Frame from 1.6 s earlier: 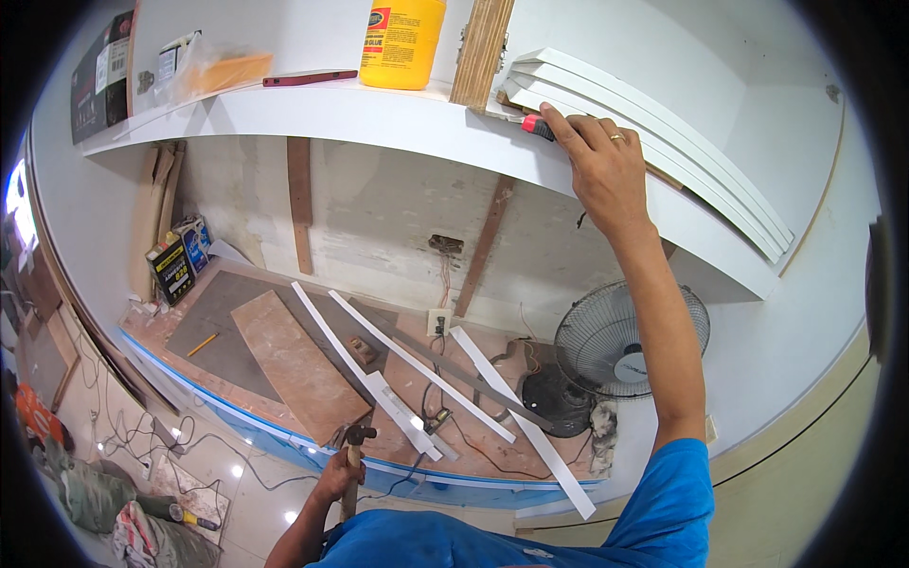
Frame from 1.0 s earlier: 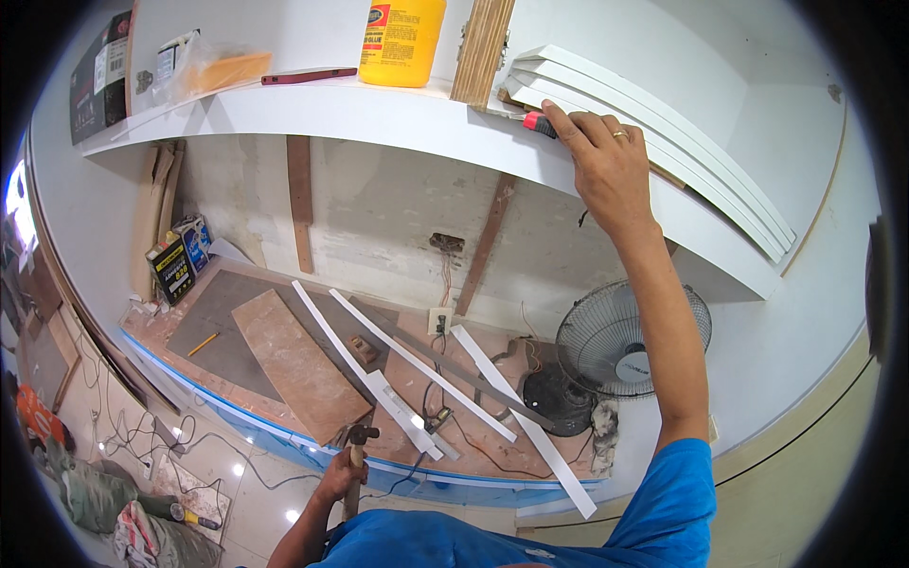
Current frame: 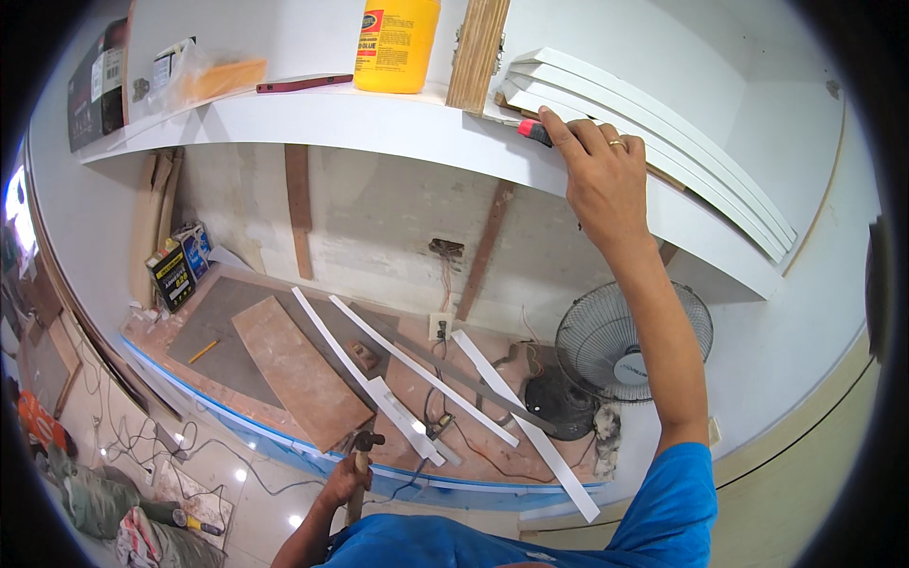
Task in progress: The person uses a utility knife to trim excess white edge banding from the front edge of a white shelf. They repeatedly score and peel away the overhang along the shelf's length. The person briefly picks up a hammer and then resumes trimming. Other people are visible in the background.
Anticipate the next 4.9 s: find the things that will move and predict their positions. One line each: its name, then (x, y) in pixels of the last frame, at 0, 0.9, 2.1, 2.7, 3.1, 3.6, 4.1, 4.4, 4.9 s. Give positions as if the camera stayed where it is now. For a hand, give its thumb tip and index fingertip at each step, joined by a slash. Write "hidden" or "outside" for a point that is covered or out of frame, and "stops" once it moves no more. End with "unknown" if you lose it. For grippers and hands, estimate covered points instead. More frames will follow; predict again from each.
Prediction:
red and black utility knife: (533, 129) (528, 131) (466, 325) (464, 469) (492, 492) (446, 451) (406, 307) (371, 189) (400, 84)
claw hammer with wooden handle: (361, 469) (365, 473) (327, 421) (329, 425) (297, 418) (317, 412) stops
left hand: (370, 481)/(370, 465) (378, 480)/(378, 466) (357, 412)/(348, 402) (349, 428)/(339, 427) (309, 395)/(303, 401) (319, 392)/(319, 375) (376, 341)/(386, 294) (342, 217)/(359, 167) (393, 94)/(396, 73)
right hand: (582, 152)/(545, 111) (574, 157)/(549, 116) (472, 312)/(455, 311) (477, 449)/(462, 451) (492, 476)/(490, 475) (452, 440)/(455, 444) (389, 297)/(399, 297) (364, 236)/(382, 221) (514, 151)/(511, 96)

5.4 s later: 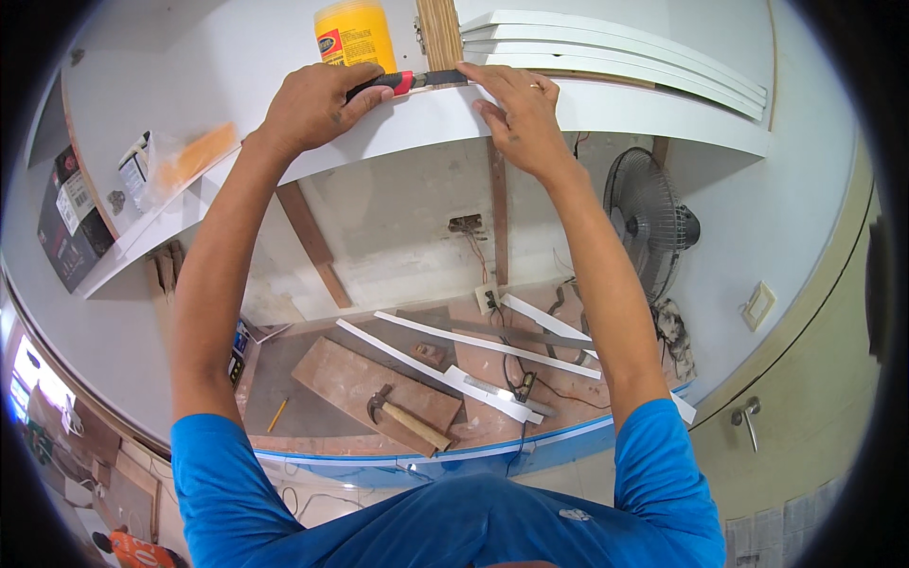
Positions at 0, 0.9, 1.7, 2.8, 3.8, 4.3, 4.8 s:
red and black utility knife: (388, 84) (384, 87) (391, 83) (375, 89) (367, 94) (395, 89) (395, 88)
left hand: (384, 94)/(373, 79) (377, 99)/(370, 79) (379, 98)/(372, 77) (363, 106)/(356, 83) (368, 108)/(354, 87) (391, 104)/(378, 85) (388, 107)/(379, 82)
right hand: (486, 106)/(462, 69) (483, 99)/(451, 79) (485, 98)/(454, 77) (487, 97)/(440, 87) (494, 95)/(478, 59) (499, 93)/(462, 73) (502, 98)/(459, 78)

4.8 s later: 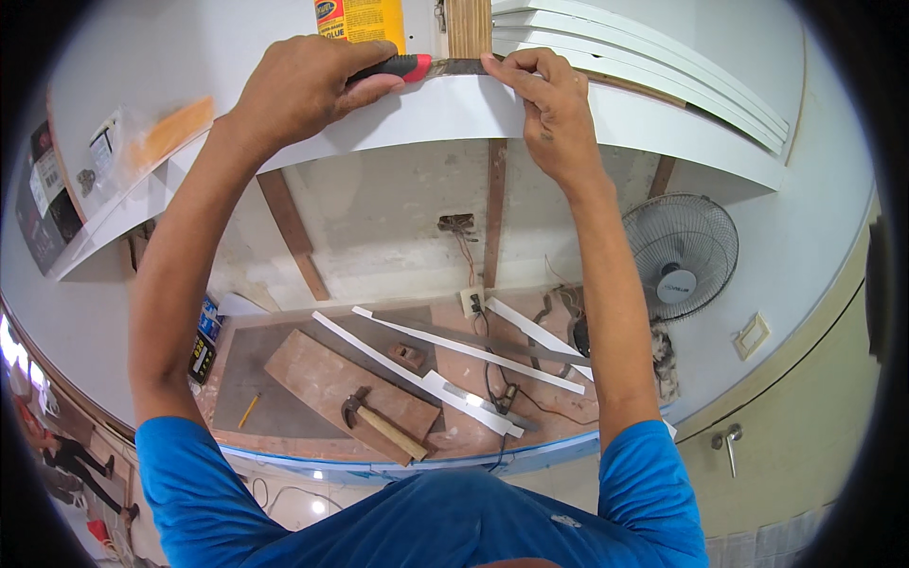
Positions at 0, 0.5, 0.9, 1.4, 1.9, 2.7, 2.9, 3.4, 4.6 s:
red and black utility knife: (402, 67) (392, 69) (370, 70) (321, 79) (358, 52) (364, 48) (371, 51) stops
left hand: (391, 89)/(384, 58) (379, 86)/(372, 58) (354, 89)/(351, 57) (330, 93)/(314, 81) (376, 62)/(352, 83) (383, 59)/(357, 74) (390, 60)/(360, 73) stops
right hand: (525, 93)/(481, 64) (519, 93)/(469, 71) (507, 80)/(473, 49) (511, 102)/(497, 70) (522, 90)/(515, 73) (500, 78)/(509, 73) (562, 64)/(579, 64) (524, 106)/(500, 75) (505, 69)/(521, 65)

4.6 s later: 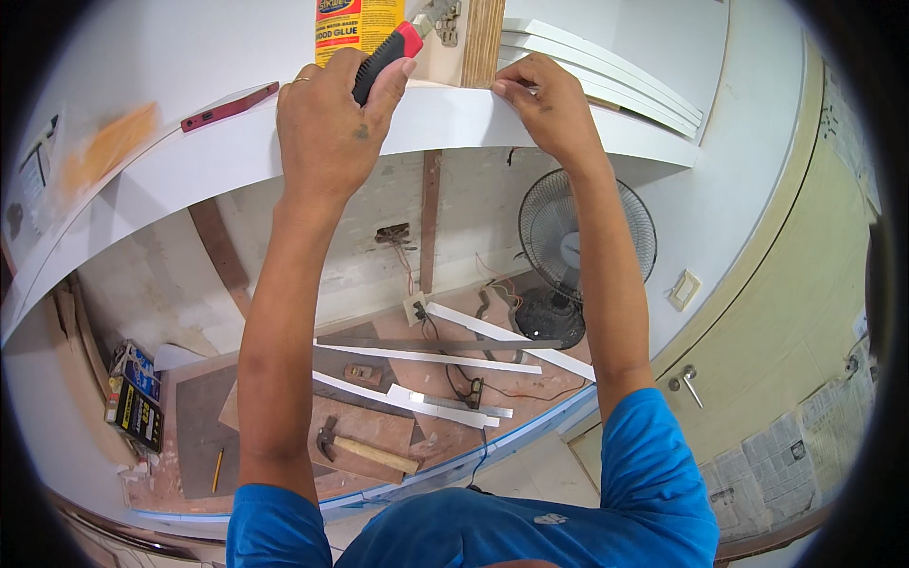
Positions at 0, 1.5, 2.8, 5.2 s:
red and black utility knife: (392, 53) (388, 44) (376, 51) (456, 544)
left hand: (411, 69)/(365, 82) (412, 57)/(360, 75) (392, 64)/(352, 80) (464, 541)/(465, 537)
right hand: (492, 84)/(502, 81) (487, 82)/(487, 75) (466, 118)/(469, 76) unknown

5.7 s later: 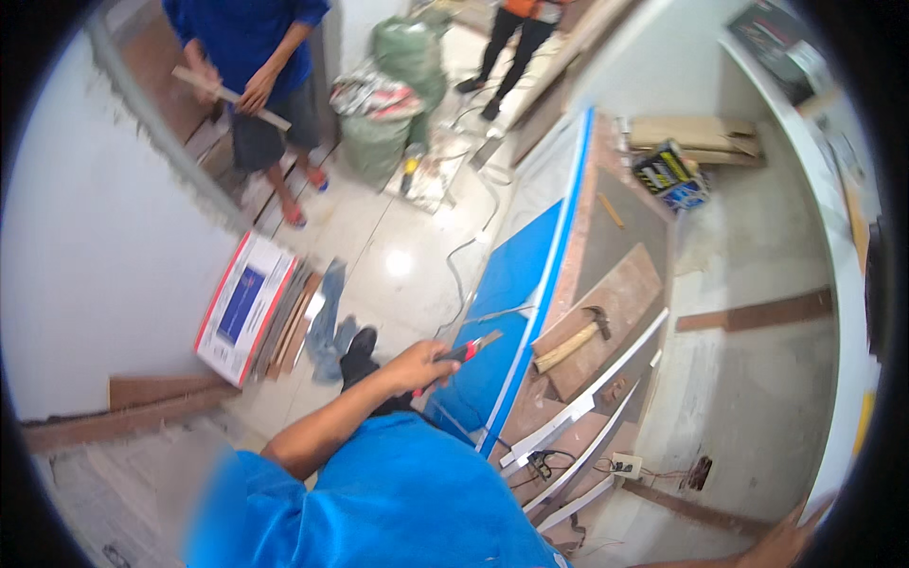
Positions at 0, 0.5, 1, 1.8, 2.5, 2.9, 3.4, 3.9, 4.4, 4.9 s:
red and black utility knife: (454, 356) (471, 369) (483, 319) (464, 215) (469, 221) (480, 237) (495, 263) (465, 256) (463, 270) (486, 303)
white edge banding strip with gray back: (844, 228) (844, 228) (844, 228) (847, 229) (858, 267) hidden (798, 334) (657, 328) (593, 339) (622, 338)
left hand: (459, 367)/(455, 370) (471, 377)/(463, 378) (480, 327)/(473, 329) (461, 217)/(452, 221) (467, 224)/(459, 227) (475, 239)/(467, 241) (489, 265)/(471, 262) (456, 258)/(447, 255) (455, 271)/(446, 268) (481, 304)/(468, 296)

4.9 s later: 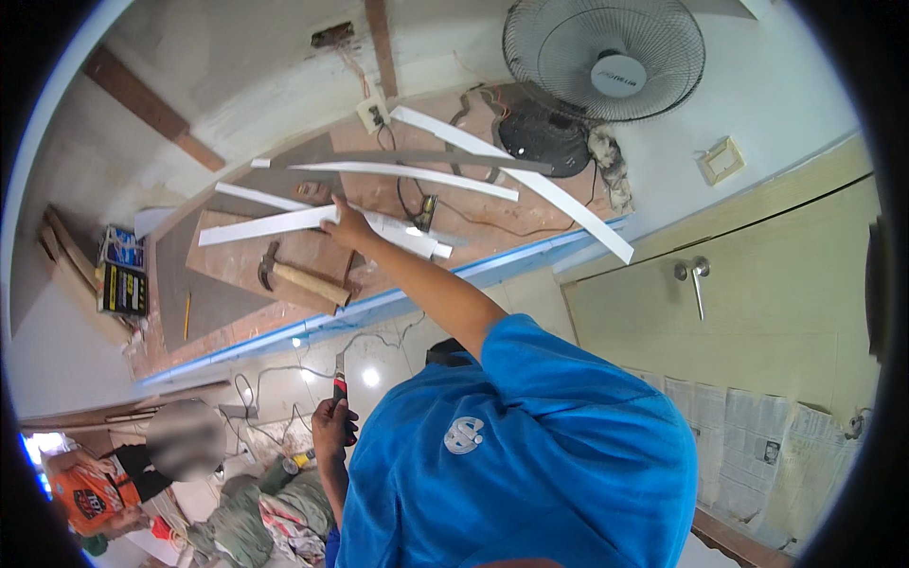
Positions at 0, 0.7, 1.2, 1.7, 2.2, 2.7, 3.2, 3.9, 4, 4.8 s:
red and black utility knife: (339, 392) (374, 271) (348, 298) (320, 298) (307, 264) (294, 288) (291, 318) (300, 332) stops
left hand: (343, 398)/(347, 408) (384, 277)/(384, 284) (358, 303)/(361, 309) (327, 308)/(330, 316) (302, 273)/(304, 249) (299, 291)/(299, 272) (293, 325)/(301, 312) (301, 342)/(305, 327) (303, 344)/(306, 332) (303, 350)/(311, 336)

